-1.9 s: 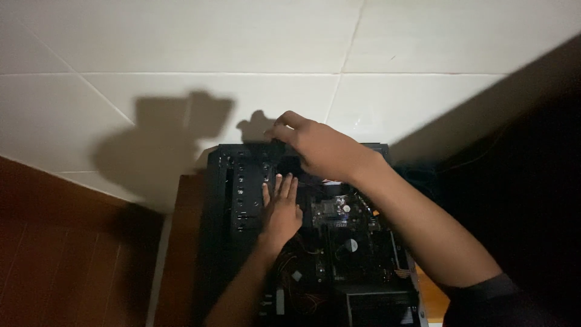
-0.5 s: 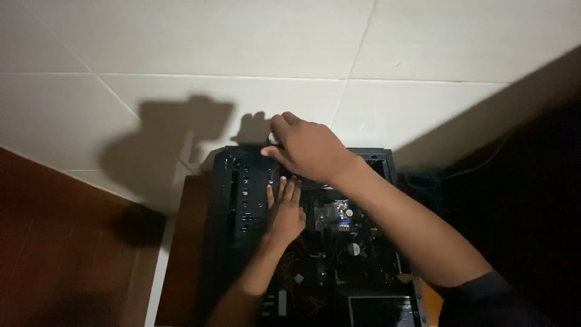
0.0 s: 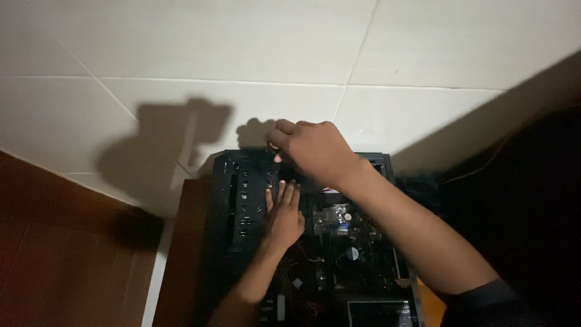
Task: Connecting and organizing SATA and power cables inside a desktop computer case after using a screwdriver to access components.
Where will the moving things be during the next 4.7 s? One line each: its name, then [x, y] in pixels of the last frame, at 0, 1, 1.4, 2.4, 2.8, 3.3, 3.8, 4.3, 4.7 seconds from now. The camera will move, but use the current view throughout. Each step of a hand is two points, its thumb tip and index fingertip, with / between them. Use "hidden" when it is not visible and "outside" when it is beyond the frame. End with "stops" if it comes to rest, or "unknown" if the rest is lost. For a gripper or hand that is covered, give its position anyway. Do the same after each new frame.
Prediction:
green-handled screwdriver: [273, 151] [273, 156] [271, 153] [270, 154] [268, 153] [272, 158] [270, 157] [283, 151] [444, 214]
right hand: [280, 158]/[277, 141] [285, 155]/[272, 146] [281, 155]/[273, 145] [279, 152]/[270, 142] [273, 153]/[267, 140] [281, 161]/[281, 152] [277, 158]/[278, 145] [293, 141]/[294, 120] [441, 259]/[424, 229]

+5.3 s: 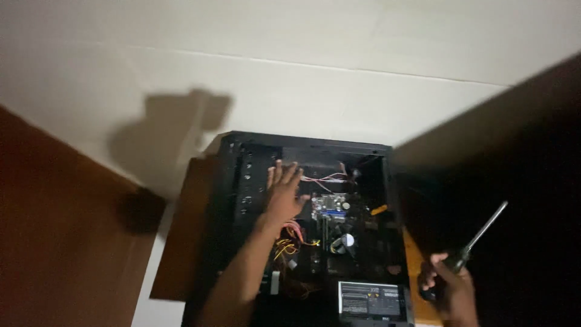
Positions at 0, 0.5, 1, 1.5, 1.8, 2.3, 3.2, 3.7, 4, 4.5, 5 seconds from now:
green-handled screwdriver: [461, 257] [437, 263] [442, 262] [416, 268] [437, 268] [382, 250] [361, 280] [356, 280] [353, 285] [344, 282] [325, 252]
small silver screw: hidden hidden hidden hidden hidden hidden [302, 256] [297, 263] [293, 274] [285, 261] [271, 239]
left hand: [309, 196]/[301, 170] [300, 194]/[299, 168] [299, 194]/[299, 169] [301, 193]/[299, 169] [301, 194]/[300, 173] [348, 278]/[352, 256] [299, 262]/[299, 253] [299, 269]/[301, 261] [292, 277]/[296, 272] [283, 261]/[287, 258] [266, 240]/[274, 234]
right hand: [432, 260]/[436, 262] [434, 286]/[432, 291] [429, 273]/[428, 284] [417, 283]/[418, 282] [419, 283]/[425, 285] [353, 270]/[357, 270] [377, 301]/[367, 268] [374, 306]/[364, 267] [371, 303]/[361, 272] [379, 309]/[368, 281] [365, 252]/[359, 248]

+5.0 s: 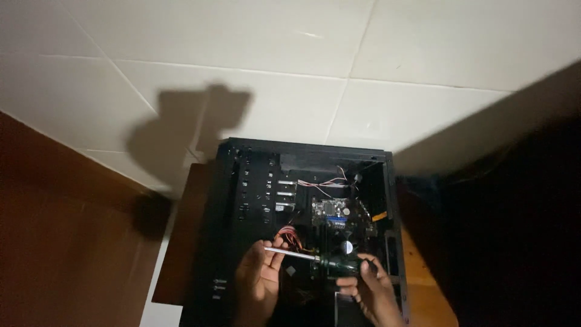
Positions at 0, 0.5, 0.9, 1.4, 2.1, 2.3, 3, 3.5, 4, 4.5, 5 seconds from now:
green-handled screwdriver: [322, 260] [325, 266] [325, 258] [338, 263] [350, 256] [362, 247] [372, 246] [371, 245] [371, 245] [365, 205] [324, 168]
small silver screw: [265, 248] [266, 263] [262, 252] hidden hidden hidden hidden hidden hidden [308, 183] [263, 162]
left hand: [260, 249]/[268, 242] [288, 264]/[279, 259] [259, 253]/[259, 245] [294, 276]/[304, 273] [302, 258]/[308, 235] [311, 240]/[312, 244] [299, 233]/[290, 189] [297, 236]/[291, 189] [297, 237]/[292, 188] [300, 241]/[294, 187] [299, 228]/[294, 189]
right hand: [363, 261]/[357, 256] [366, 256]/[354, 257] [359, 265]/[360, 271] [370, 251]/[364, 258] [379, 253]/[364, 260] [390, 251]/[373, 248] [398, 252]/[384, 246] [396, 251]/[381, 244] [397, 250]/[380, 246] [403, 216]/[390, 214] [365, 172]/[370, 164]

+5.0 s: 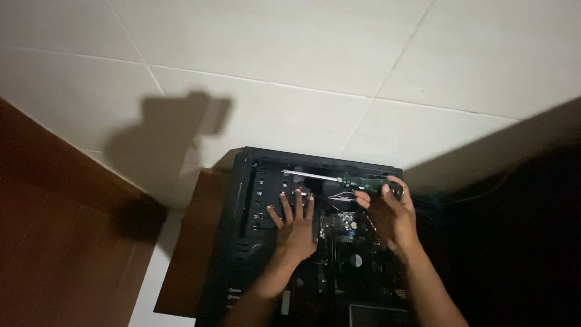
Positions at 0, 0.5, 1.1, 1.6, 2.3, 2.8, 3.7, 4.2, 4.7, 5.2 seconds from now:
green-handled screwdriver: [343, 181] [346, 178] [342, 170] [341, 171] [313, 167] [310, 163] [293, 159] [262, 146] [260, 147] [265, 156]
small silver screw: [284, 172] [285, 175] [281, 169] [282, 170] [264, 183] [266, 176] hidden hidden hidden hidden
right hand: [385, 187]/[389, 179] [385, 181]/[386, 174] [384, 172]/[383, 172] [384, 172]/[380, 170] [341, 162]/[346, 151] [338, 157]/[343, 147] [302, 167]/[304, 147] [263, 163]/[239, 148] [249, 153]/[259, 136] [266, 147]/[256, 148]

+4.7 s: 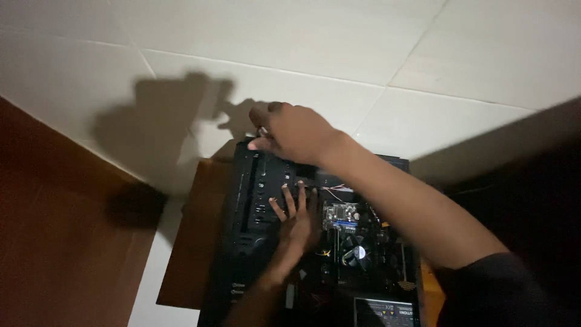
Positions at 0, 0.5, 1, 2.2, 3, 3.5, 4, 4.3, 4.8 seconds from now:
green-handled screwdriver: [263, 138] [270, 149] [268, 147] [273, 142] [273, 147] [275, 139] [274, 140] [275, 142] [274, 146]
left hand: [316, 225]/[314, 192] [315, 232]/[316, 192] [316, 236]/[316, 192] [320, 242]/[316, 191] [322, 237]/[316, 192] [317, 238]/[316, 190] [320, 232]/[316, 189] stops
right hand: [252, 145]/[263, 126] [272, 140]/[260, 140] [270, 132]/[253, 120] [287, 137]/[258, 126] [292, 135]/[259, 128] [271, 132]/[269, 115] [280, 130]/[263, 119] [272, 134]/[264, 125] [274, 142]/[267, 129]

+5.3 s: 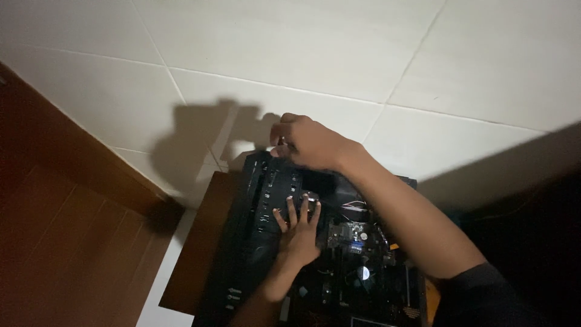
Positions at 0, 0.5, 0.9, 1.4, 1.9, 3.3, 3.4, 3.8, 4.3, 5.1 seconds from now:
right hand: [275, 150]/[277, 144] [273, 147]/[278, 140] [280, 148]/[270, 136] [280, 143]/[278, 137] [278, 151]/[270, 140] [277, 143]/[273, 130] [283, 149]/[265, 137] [281, 142]/[272, 138] [272, 143]/[280, 136] [277, 144]/[281, 136]

